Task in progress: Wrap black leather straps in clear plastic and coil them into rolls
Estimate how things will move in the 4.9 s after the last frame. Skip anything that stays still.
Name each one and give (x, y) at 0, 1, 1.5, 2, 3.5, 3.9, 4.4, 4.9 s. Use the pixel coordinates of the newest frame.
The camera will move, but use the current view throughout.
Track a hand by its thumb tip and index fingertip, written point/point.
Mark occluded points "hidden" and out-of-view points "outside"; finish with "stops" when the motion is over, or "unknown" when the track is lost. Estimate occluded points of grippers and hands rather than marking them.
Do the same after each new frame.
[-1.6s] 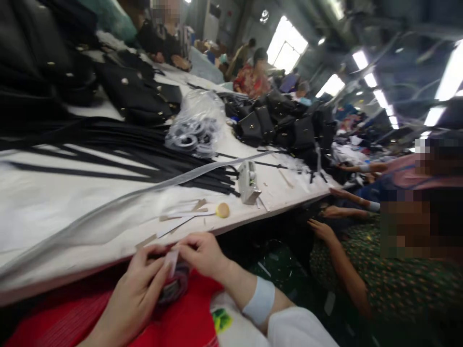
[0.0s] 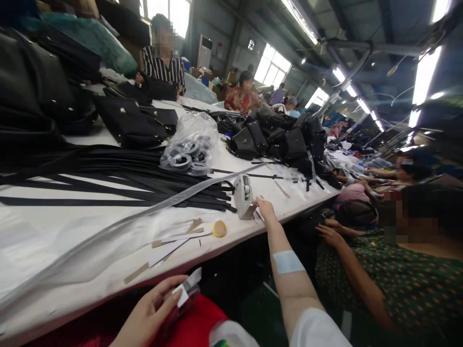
left hand: (185, 287)/(190, 280) (192, 291)/(196, 287) unknown
right hand: (258, 196)/(254, 202) (255, 199)/(253, 205) (270, 204)/(269, 206) (267, 203)/(265, 207) (259, 215)/(256, 215) (258, 217)/(258, 213) (259, 220)/(258, 216) (251, 226)/(247, 222)

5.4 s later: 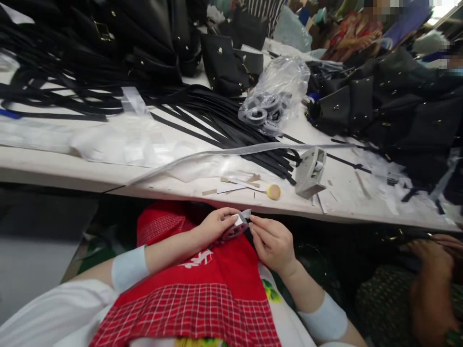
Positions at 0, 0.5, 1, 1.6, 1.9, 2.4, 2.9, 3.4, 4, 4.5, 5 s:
coiled black strap in clear plastic: (237, 227) (232, 225) (233, 227) (233, 230) (231, 230) (227, 228) (235, 227) (235, 229) (237, 228) (236, 227) (232, 227)
left hand: (242, 218)/(242, 215) (239, 217)/(240, 216) (236, 220)/(240, 219) (236, 222)/(243, 225) (233, 223)/(240, 224) (232, 216)/(235, 222) (245, 216)/(244, 224) (246, 215)/(246, 220) (247, 215)/(246, 219) (244, 214)/(244, 219) (241, 213)/(239, 227)
right hand: (257, 231)/(249, 225) (244, 232)/(237, 229) (241, 234)/(236, 228) (241, 238)/(238, 233) (239, 238)/(238, 235) (238, 233)/(236, 231) (289, 214)/(282, 215) (305, 208)/(300, 216) (317, 208)/(311, 217) (318, 217)/(307, 230) (242, 226)/(238, 225)

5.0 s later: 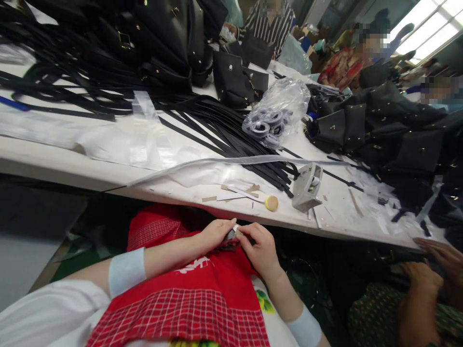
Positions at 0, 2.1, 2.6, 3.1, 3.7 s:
coiled black strap in clear plastic: (231, 237) (234, 232) (239, 229) (244, 227) (238, 225)
left hand: (240, 223)/(237, 237) (240, 221)/(241, 222) unknown
right hand: (241, 236)/(236, 235) (331, 192)/(323, 194) unknown

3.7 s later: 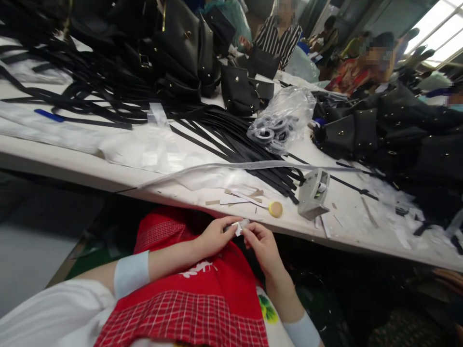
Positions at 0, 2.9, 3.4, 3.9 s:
coiled black strap in clear plastic: (239, 229) (250, 221) (266, 189) hidden
long black strap in clear plastic sleeve: (235, 165) (235, 165) (235, 165) (213, 160)
right hand: (242, 230)/(242, 236) (239, 234)/(238, 229) (255, 194)/(257, 192) (270, 130)/(270, 133)

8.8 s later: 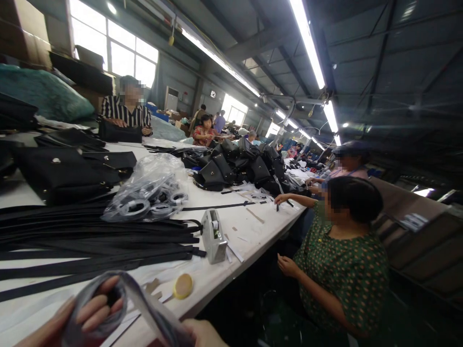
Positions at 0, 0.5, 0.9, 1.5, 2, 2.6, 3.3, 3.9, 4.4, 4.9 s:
long black strap in clear plastic sleeve: hidden (73, 302) (48, 309) outside (124, 309) outside outside outside outside outside
white cardboard strip: outside outside outside outside outside outside outside (109, 345) (117, 337) outside

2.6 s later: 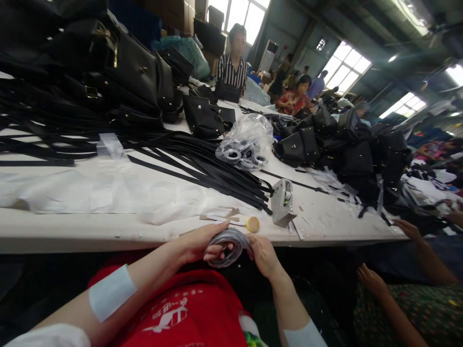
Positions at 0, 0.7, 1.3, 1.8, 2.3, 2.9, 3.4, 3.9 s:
long black strap in clear plastic sleeve: (229, 248) (218, 285) (182, 286) (182, 283) (185, 282) (193, 284) (197, 287) (200, 277)
white cardboard strip: (216, 223) (216, 223) (209, 225) (212, 223) (213, 239) (214, 265) (215, 265) (204, 255)
left hand: (231, 221)/(231, 253) (228, 265)/(235, 262) (194, 259)/(191, 272) (196, 256)/(190, 267) (197, 254)/(201, 264) (199, 263)/(202, 263) (209, 270)/(208, 272) (209, 259)/(204, 273)
right hand: (246, 239)/(241, 254) (219, 287)/(225, 288) (231, 222)/(229, 218) (236, 221)/(234, 222) (209, 275)/(217, 281) (203, 262)/(206, 258) (204, 256)/(204, 263) (212, 253)/(210, 264)

